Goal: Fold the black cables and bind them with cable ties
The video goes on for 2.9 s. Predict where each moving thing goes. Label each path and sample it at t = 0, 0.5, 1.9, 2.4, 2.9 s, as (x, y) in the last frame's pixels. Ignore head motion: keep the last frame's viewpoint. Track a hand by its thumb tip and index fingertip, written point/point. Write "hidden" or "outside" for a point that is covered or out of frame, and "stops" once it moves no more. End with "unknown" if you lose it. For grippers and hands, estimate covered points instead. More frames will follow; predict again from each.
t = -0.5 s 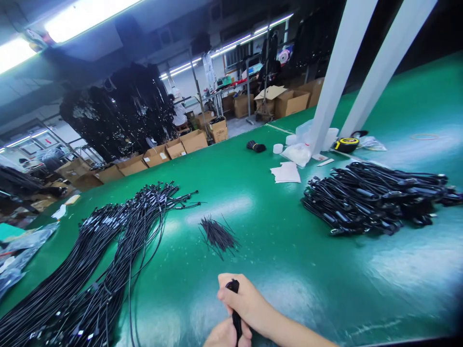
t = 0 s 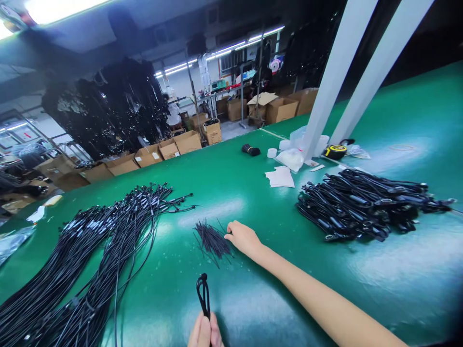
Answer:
black cable: (219, 315) (207, 306) (207, 297) (202, 331) (205, 330)
right hand: (226, 235)/(229, 234) (236, 243)/(235, 246) unknown

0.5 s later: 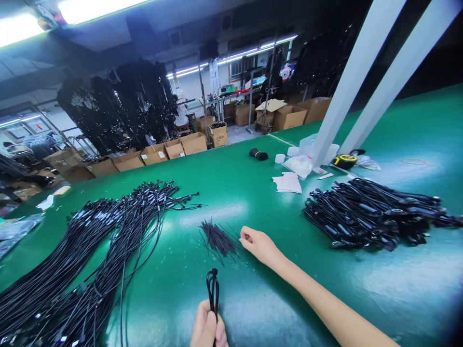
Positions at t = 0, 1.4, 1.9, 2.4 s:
black cable: (213, 299) (213, 291) (209, 321) (212, 320)
left hand: (211, 309)/(219, 305) (209, 307)/(211, 285) (210, 319)/(221, 315) (213, 327)/(223, 306)

